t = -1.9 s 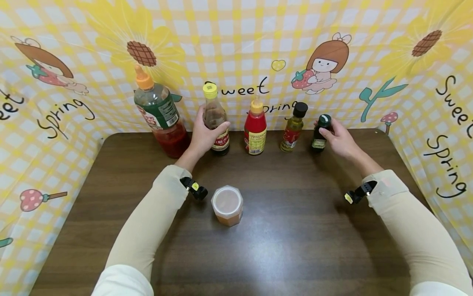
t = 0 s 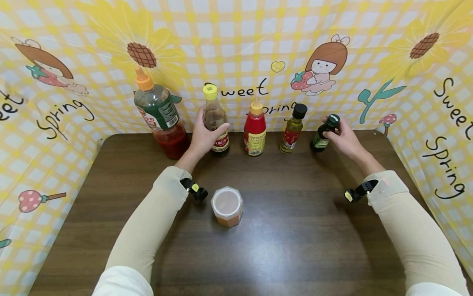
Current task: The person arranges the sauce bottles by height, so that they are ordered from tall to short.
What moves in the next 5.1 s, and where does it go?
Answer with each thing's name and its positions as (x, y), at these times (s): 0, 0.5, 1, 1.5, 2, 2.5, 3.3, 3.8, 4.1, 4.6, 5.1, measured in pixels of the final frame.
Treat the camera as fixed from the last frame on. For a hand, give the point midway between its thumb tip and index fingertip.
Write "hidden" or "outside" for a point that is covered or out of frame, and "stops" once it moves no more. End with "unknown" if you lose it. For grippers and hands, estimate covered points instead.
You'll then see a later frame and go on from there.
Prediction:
honey jar with translucent lid: (228, 208) (228, 208) (228, 208) (228, 208) (228, 208) (228, 208) (228, 208) (227, 207) (227, 206) (235, 206) (268, 203)
right hand: (316, 124) (327, 128) (327, 144) (307, 161) (279, 181) (252, 193) (218, 202) (213, 203) (212, 203) (220, 202) (253, 197)

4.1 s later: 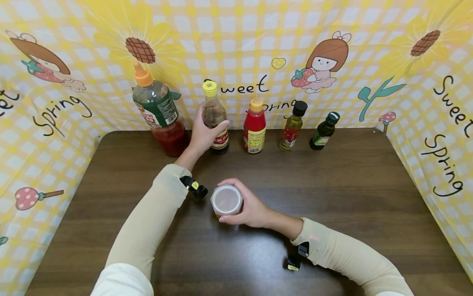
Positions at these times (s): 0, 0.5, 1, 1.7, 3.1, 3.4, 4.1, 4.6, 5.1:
honey jar with translucent lid: (227, 204) (235, 204) (268, 201) (319, 192) (355, 145) (354, 140) (354, 136) (354, 134) hidden
right hand: (212, 201) (220, 200) (253, 195) (306, 183) (347, 130) (347, 127) (348, 122) (349, 122) unknown

